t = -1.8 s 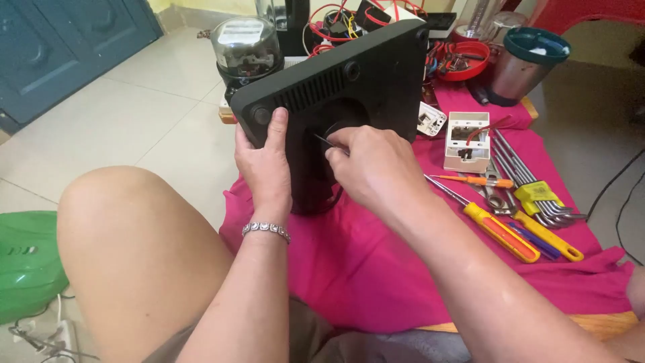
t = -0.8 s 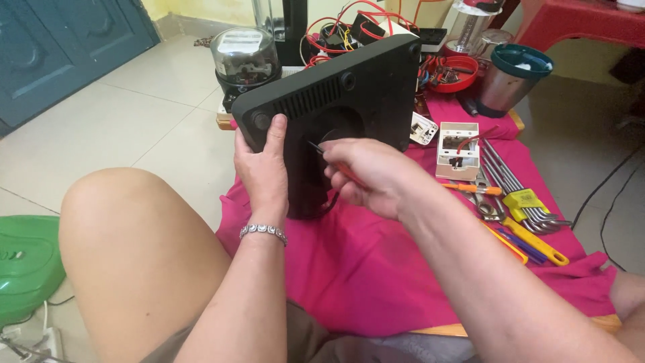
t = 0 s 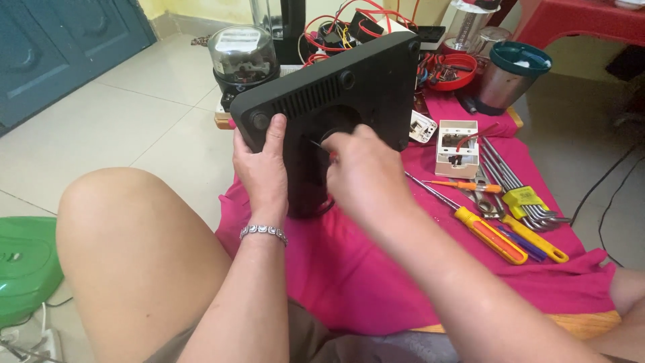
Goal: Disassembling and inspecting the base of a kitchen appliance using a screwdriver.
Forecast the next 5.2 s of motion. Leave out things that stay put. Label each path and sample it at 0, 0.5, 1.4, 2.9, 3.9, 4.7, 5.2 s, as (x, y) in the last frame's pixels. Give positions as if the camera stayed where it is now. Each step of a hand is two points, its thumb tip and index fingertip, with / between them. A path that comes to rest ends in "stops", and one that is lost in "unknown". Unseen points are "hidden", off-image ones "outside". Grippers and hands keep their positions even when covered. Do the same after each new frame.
black blender base with control panel: (324, 116) (325, 117) (324, 115) (324, 116) (327, 119) (336, 124) (319, 128)
red-handled screwdriver: (333, 156) (337, 156) (327, 148) (328, 148) (326, 149) (455, 212) (442, 213)
left hand: (287, 117)/(264, 119) (287, 117)/(265, 120) (285, 114)/(263, 117) (285, 116)/(264, 118) (289, 115)/(267, 120) (278, 116)/(268, 109) (268, 128)/(263, 112)
right hand: (340, 164)/(328, 150) (333, 167)/(324, 144) (335, 155)/(327, 151) (334, 156)/(325, 149) (338, 171)/(326, 154) (465, 230)/(462, 208) (395, 239)/(398, 216)

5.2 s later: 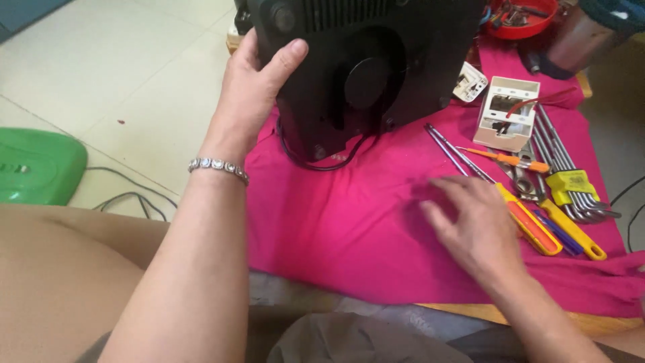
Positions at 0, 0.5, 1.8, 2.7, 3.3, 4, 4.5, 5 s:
black blender base with control panel: (363, 58) (359, 53) (363, 57) (382, 49) (415, 100) (387, 124) (392, 137) (383, 138)
left hand: (299, 50)/(295, 29) (301, 42)/(290, 17) (315, 54)/(285, 28) (316, 80)/(300, 37) (255, 94)/(292, 125) (284, 107)/(284, 92) (294, 113)/(297, 97) (283, 117)/(297, 102)
right hand: (426, 206)/(434, 181) (381, 217)/(389, 177) (495, 189)/(493, 175) (534, 28)/(501, 53) (584, 93)/(554, 103) (504, 147)/(507, 90) (490, 172)/(502, 119) (475, 172)/(485, 119)

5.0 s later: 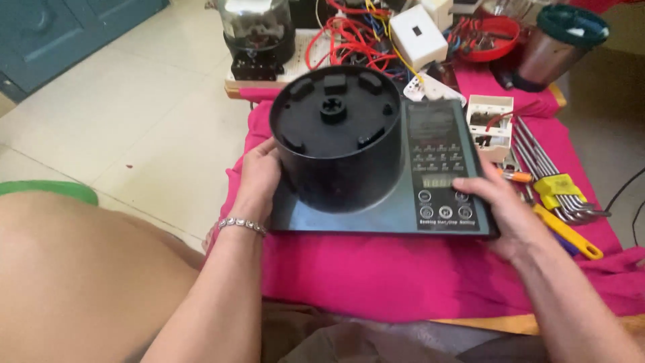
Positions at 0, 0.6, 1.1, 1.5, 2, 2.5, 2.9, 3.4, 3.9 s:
black blender base with control panel: (371, 163) (372, 163) (369, 149) (364, 161) (361, 159) (361, 145) (359, 142) (362, 147) (358, 140)
left hand: (278, 151)/(290, 135) (284, 154)/(285, 156) (271, 140)/(274, 139) (276, 149)/(275, 150) (271, 152)/(272, 153) (266, 156)/(271, 153) (267, 155)/(268, 154) (274, 142)/(275, 162) (255, 144)/(281, 146)
right hand: (457, 189)/(462, 140) (450, 181)/(466, 151) (462, 171)/(478, 138) (445, 179)/(464, 151) (437, 169)/(454, 142) (434, 129)/(439, 114) (420, 123)/(442, 116) (432, 135)/(450, 126) (442, 152)/(460, 154)

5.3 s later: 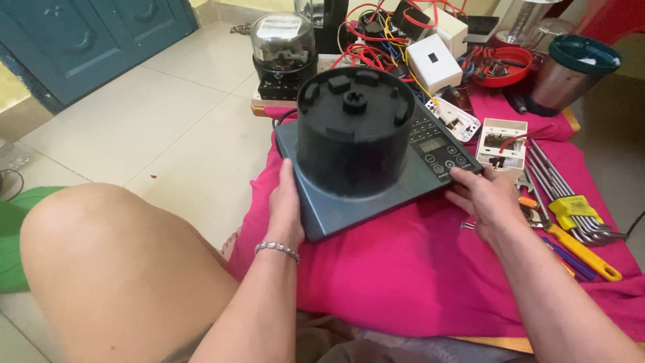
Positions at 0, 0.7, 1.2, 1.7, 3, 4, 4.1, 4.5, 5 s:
red-handled screwdriver: (491, 222) (491, 222) (491, 222) (491, 222) (494, 224) (493, 246) (502, 247) (555, 261) (510, 254)
left hand: (286, 158)/(301, 177) (338, 139)/(327, 118) (303, 143)/(320, 120) (315, 133)/(324, 116) (376, 126)/(361, 111) (347, 96)/(343, 96) (342, 96)/(340, 95) (342, 103)/(343, 101) (341, 106)/(343, 104)
right hand: (451, 165)/(474, 165) (525, 224)/(531, 223) (489, 229)/(505, 229) (492, 239)/(508, 240) (496, 235)/(506, 233) (497, 261)/(504, 258) (508, 254)/(507, 251) (578, 259)/(563, 276) (519, 245)/(542, 243)

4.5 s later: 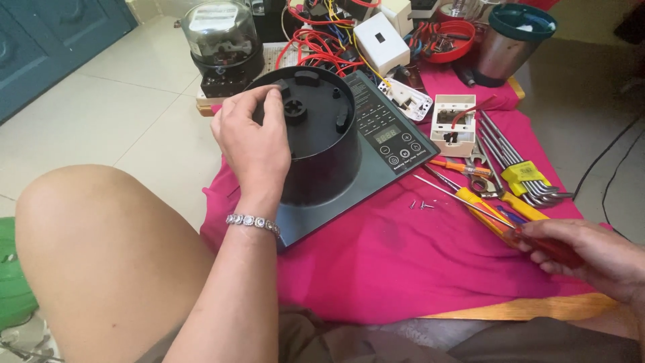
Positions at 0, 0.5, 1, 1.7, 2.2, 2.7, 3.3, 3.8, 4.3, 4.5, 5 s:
red-handled screwdriver: (509, 228) (468, 227) stops
blue-handled screwdriver: (506, 213) (505, 211) (504, 210) (536, 171) (451, 139) outside outside (158, 16) (152, 37) (152, 41) outside
left hand: (275, 97)/(278, 94) (275, 100)/(279, 96) (274, 100)/(279, 95) (242, 95)/(246, 83) (232, 81)/(242, 70) (247, 71)/(269, 81) (188, 91)/(241, 74) (184, 95)/(225, 73) (220, 96)/(247, 97) (222, 96)/(247, 92) (221, 101)/(242, 84)
right hand: (529, 223)/(518, 241) (474, 219)/(495, 213) (510, 218)/(526, 221) (578, 147)/(583, 152) (449, 173)/(446, 173) (460, 5)/(455, 3) (276, 48)/(274, 40) (203, 70)/(206, 63) (182, 68)/(195, 77) (179, 71)/(197, 74) (185, 22)/(199, 37)

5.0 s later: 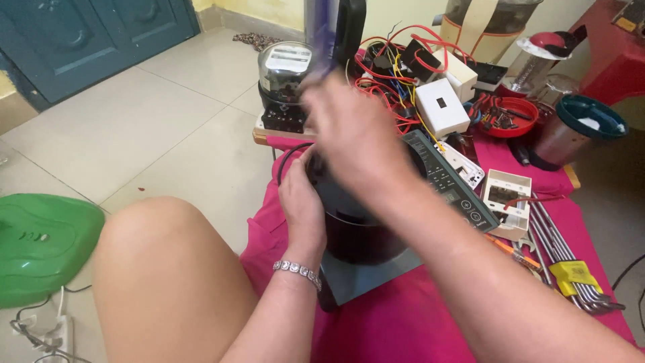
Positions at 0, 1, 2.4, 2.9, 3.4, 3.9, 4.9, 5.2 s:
black blender base with control panel: (383, 217) (383, 213) (404, 181) (404, 164) (401, 154) (390, 149) (389, 142) (393, 144)
blue-handled screwdriver: (321, 76) (505, 226) (557, 125) (540, 222) (554, 272) (527, 245) (498, 266) (492, 255)
left hand: (304, 159)/(323, 143) (301, 201)/(305, 211) (345, 196)/(307, 178) (357, 173)/(322, 167) (348, 160)/(314, 162) (337, 152)/(303, 155) (327, 144)/(307, 153) (332, 147)/(309, 156)
right hand: (310, 101)/(312, 109) (483, 207)/(485, 207) (534, 109)/(533, 100) (521, 216)/(489, 221) (530, 255)/(494, 226) (578, 251)/(523, 225) (520, 283)/(504, 254) (555, 276)/(495, 243)

